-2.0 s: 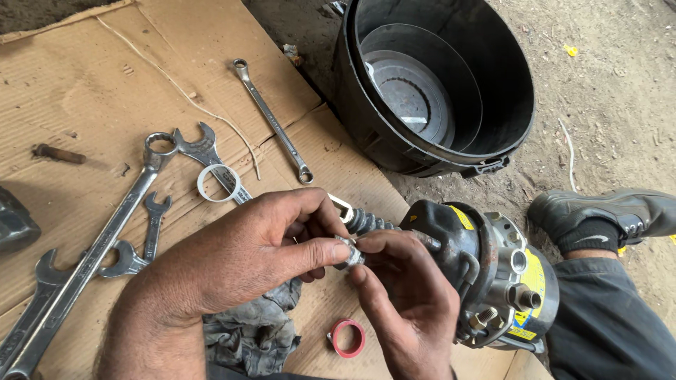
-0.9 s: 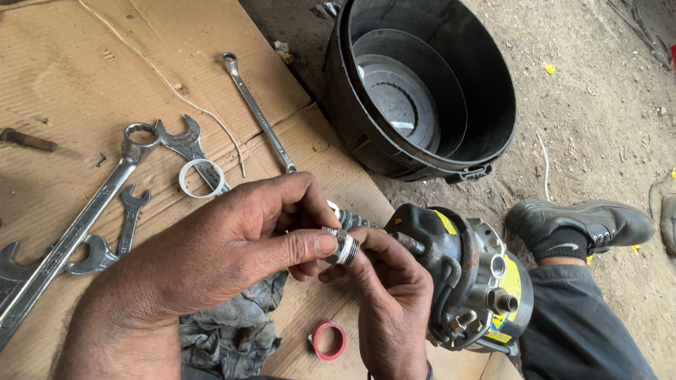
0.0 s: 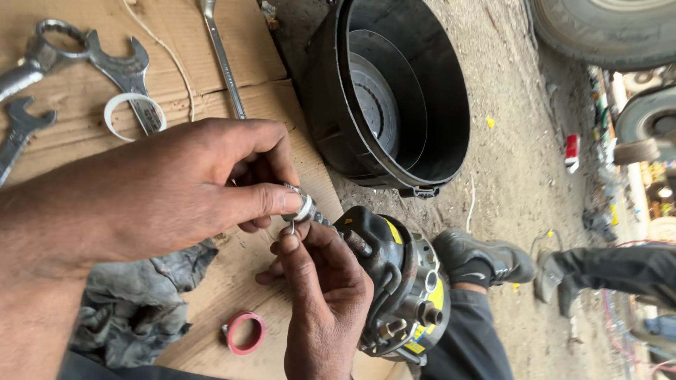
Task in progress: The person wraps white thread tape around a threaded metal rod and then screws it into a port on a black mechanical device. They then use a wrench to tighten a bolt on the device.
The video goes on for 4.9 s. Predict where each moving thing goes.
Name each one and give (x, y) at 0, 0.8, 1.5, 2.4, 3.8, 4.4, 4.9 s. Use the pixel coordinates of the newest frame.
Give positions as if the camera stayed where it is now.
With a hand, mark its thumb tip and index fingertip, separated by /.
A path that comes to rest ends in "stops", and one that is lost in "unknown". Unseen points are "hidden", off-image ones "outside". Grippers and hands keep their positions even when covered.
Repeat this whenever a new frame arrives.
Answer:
threaded metal fitting: (297, 204) (284, 237) (314, 234) (304, 206) (232, 118) (283, 167) (305, 234)
red spool of white thread tape: (245, 332) (245, 332) (245, 332) (245, 332) hidden (315, 290) (332, 284)
left hand: (296, 205)/(277, 201) (280, 240)/(266, 234) (301, 225)/(301, 225) (301, 225)/(304, 209) (241, 106)/(235, 101) (290, 153)/(304, 151) (345, 285)/(338, 271)
right hand: (290, 241)/(285, 230) (309, 235)/(300, 231) (324, 241)/(317, 222) (316, 226)/(313, 200) (250, 363)/(234, 331) (299, 327)/(325, 254) (322, 319)/(357, 259)

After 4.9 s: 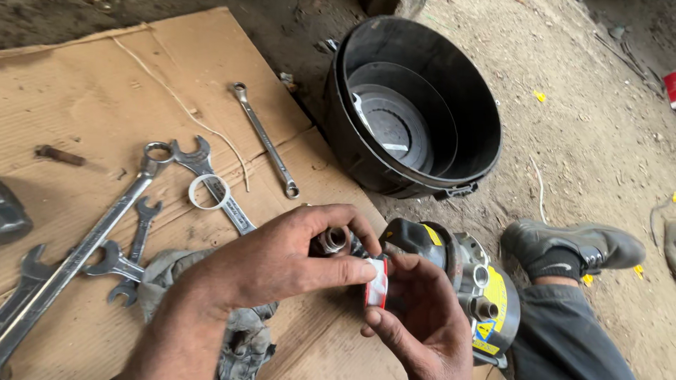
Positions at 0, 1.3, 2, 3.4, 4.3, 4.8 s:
threaded metal fitting: (333, 241) (309, 216) (311, 217) (333, 230) (346, 233) (361, 231)
red spool of white thread tape: (376, 283) (381, 273) (339, 227) (352, 238) (373, 235) (399, 255)
left hand: (370, 274)/(369, 266) (312, 193)/(321, 218) (303, 178)/(330, 225) (335, 209)/(349, 215) (350, 211)/(359, 221) (377, 234)/(381, 237)
right hand: (370, 312)/(392, 257) (383, 281)/(381, 285) (336, 233)/(343, 243) (353, 245)/(358, 253) (361, 242)/(368, 246) (381, 248)/(386, 250)

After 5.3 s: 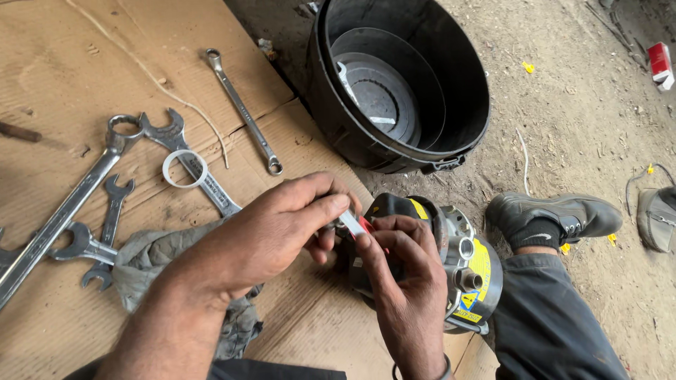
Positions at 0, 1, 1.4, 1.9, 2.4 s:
threaded metal fitting: (338, 218) (347, 210) (345, 204) (336, 222) (322, 222)
left hand: (343, 201)/(357, 220) (360, 186)/(368, 219) (366, 202)/(365, 207) (346, 199)/(356, 218) (339, 194)/(337, 216)
right hand: (361, 240)/(366, 245) (383, 243)/(387, 246) (377, 242)/(383, 238) (374, 249)/(381, 248) (369, 250)/(378, 252)

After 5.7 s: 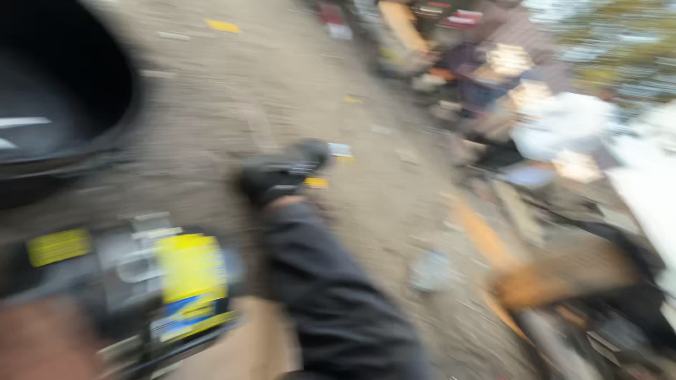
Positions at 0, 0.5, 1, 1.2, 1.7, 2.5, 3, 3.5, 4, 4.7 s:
red spool of white thread tape: hidden outside outside outside outside outside outside (4, 328) (11, 325) outside
right hand: outside outside outside outside outside/(11, 339) outside/(9, 344) outside/(19, 341) (8, 353)/(24, 334) (12, 351)/(32, 332) outside

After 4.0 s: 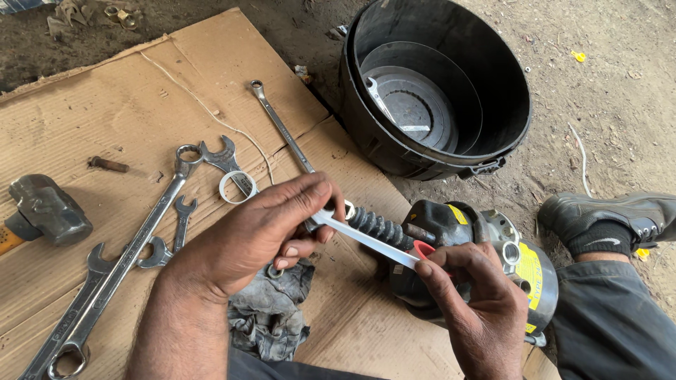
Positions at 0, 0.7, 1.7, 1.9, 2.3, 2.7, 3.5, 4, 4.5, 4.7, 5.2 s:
threaded metal fitting: (318, 216) (319, 212) (314, 214) (314, 209) (317, 208) (318, 209) (314, 203) (315, 204) (318, 204) (313, 209) (313, 208)

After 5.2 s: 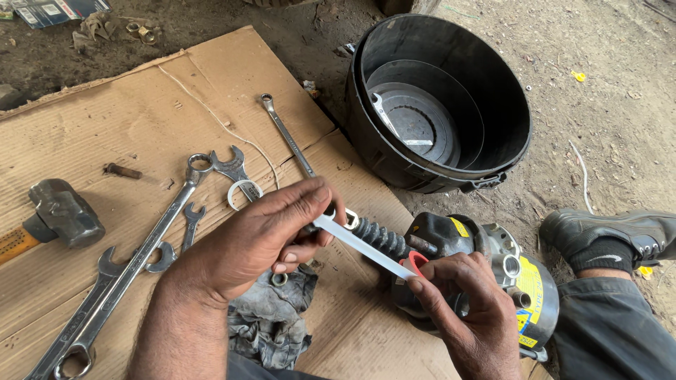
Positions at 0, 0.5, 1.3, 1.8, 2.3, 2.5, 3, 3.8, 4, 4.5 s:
threaded metal fitting: (320, 217) (320, 218) (320, 213) (334, 226) (338, 221) (337, 216) (340, 213) (337, 219) (339, 227) (342, 231)
red spool of white thread tape: (417, 265) (416, 265) (413, 265) (414, 264) (418, 256) (409, 254) (403, 248) (391, 240) (385, 237) (387, 233)
left hand: (320, 191)/(339, 220) (321, 194)/(338, 222) (326, 199)/(336, 220) (334, 195)/(356, 230) (336, 198)/(352, 226) (334, 188)/(355, 224) (351, 207)/(359, 226) (345, 209)/(351, 231) (341, 204)/(361, 233) (340, 210)/(358, 230)
right hand: (414, 285)/(423, 279) (412, 284)/(423, 278) (409, 284)/(420, 278) (407, 285)/(418, 277) (410, 275)/(421, 266) (401, 274)/(412, 265) (394, 268)/(407, 261) (381, 257)/(395, 256) (377, 255)/(392, 252) (376, 252)/(388, 247)

